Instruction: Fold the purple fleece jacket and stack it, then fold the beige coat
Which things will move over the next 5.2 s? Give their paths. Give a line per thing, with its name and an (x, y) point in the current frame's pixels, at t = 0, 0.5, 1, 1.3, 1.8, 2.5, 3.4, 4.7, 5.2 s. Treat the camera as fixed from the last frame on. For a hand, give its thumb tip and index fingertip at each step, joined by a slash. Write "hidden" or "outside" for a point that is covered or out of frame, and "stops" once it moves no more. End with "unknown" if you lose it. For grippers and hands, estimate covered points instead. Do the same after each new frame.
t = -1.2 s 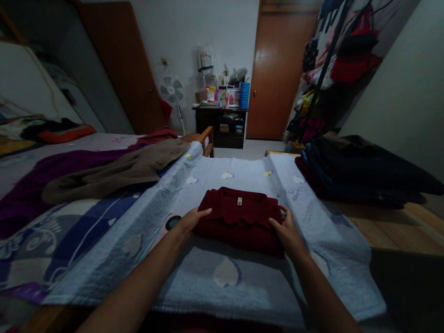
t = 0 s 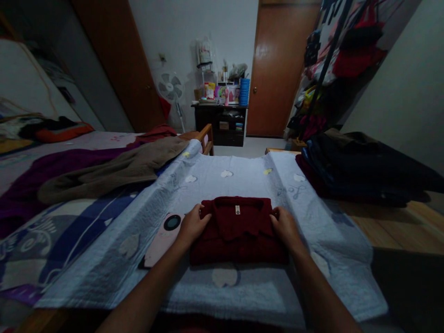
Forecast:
dark red collared shirt: (239, 232) (238, 232) (238, 232) (238, 232) (238, 232) (238, 233) (236, 231) (345, 228) (345, 230)
left hand: (211, 214)/(207, 210) (237, 219)/(235, 203) (238, 223)/(236, 207) (238, 223)/(235, 207) (235, 219)/(234, 205) (211, 219)/(208, 211) (215, 223)/(220, 220) (320, 210)/(319, 202) (325, 214)/(319, 201)
right hand: (272, 215)/(271, 214) (243, 214)/(244, 202) (240, 218)/(240, 204) (240, 218)/(240, 205) (246, 214)/(244, 202) (271, 216)/(274, 221) (268, 213)/(262, 214) (379, 216)/(375, 209) (378, 215)/(376, 211)

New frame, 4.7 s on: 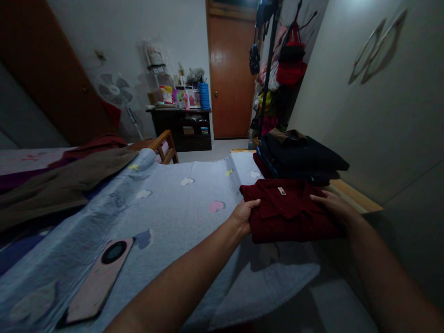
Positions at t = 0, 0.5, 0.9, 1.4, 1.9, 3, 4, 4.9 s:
left hand: (263, 203)/(264, 195) (269, 205)/(266, 194) (265, 205)/(247, 192) (282, 207)/(278, 195) (281, 209)/(276, 197) (192, 225)/(191, 212) (183, 235)/(182, 221) (73, 200)/(71, 191)

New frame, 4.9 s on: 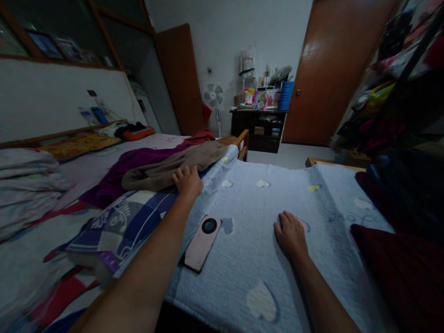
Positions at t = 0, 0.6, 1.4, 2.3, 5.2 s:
purple fleece jacket: (118, 171) (118, 171) (118, 171) (118, 171) (239, 199)
left hand: (198, 178)/(196, 170) (199, 186)/(197, 181) (193, 186)/(193, 182) (145, 181)/(148, 179) (198, 195)/(192, 170)
right hand: (277, 223)/(280, 215) (277, 224)/(280, 216) (266, 222)/(266, 214) (163, 193)/(163, 188) unknown

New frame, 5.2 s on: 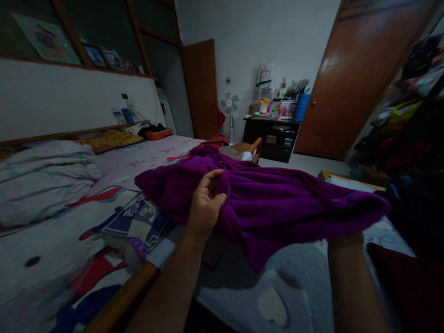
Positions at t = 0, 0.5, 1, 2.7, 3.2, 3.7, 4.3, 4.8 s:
purple fleece jacket: (260, 203) (274, 218) (271, 229) (288, 237) (287, 241) (287, 228) (278, 234) (275, 235)
left hand: (227, 196)/(222, 173) (320, 266)/(333, 244) (259, 193)/(257, 179) (280, 182)/(276, 188) (279, 211)/(279, 195) (267, 177)/(266, 172) (269, 191)/(264, 192) (270, 198)/(262, 184)

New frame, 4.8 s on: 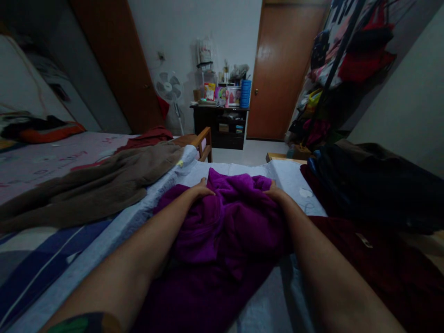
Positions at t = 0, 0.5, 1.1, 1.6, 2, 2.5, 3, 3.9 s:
purple fleece jacket: (222, 236) (225, 217) (217, 227) (223, 223) (212, 230) (211, 223) (217, 210) (226, 226)
left hand: (215, 195)/(208, 181) (196, 161)/(198, 156) (253, 225)/(259, 194) (219, 189)/(219, 183) (189, 203)/(192, 194) (222, 244)/(213, 219) (206, 236)/(221, 226) (201, 185)/(193, 170)
right hand: (256, 193)/(264, 183) (276, 169)/(277, 168) (262, 176)/(262, 175) (270, 164)/(269, 164) (262, 168)/(263, 167) (251, 234)/(248, 211) (293, 190)/(282, 180) (259, 188)/(259, 184)

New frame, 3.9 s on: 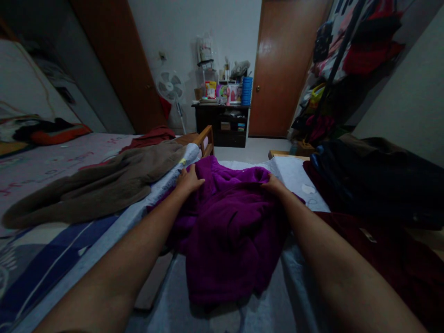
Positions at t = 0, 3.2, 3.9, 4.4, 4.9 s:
purple fleece jacket: (229, 222) (233, 215) (231, 212) (232, 232) (232, 236)
left hand: (204, 181)/(195, 167) (223, 236)/(224, 214) (183, 248)/(196, 227) (147, 250)/(149, 229) outside/(234, 284)

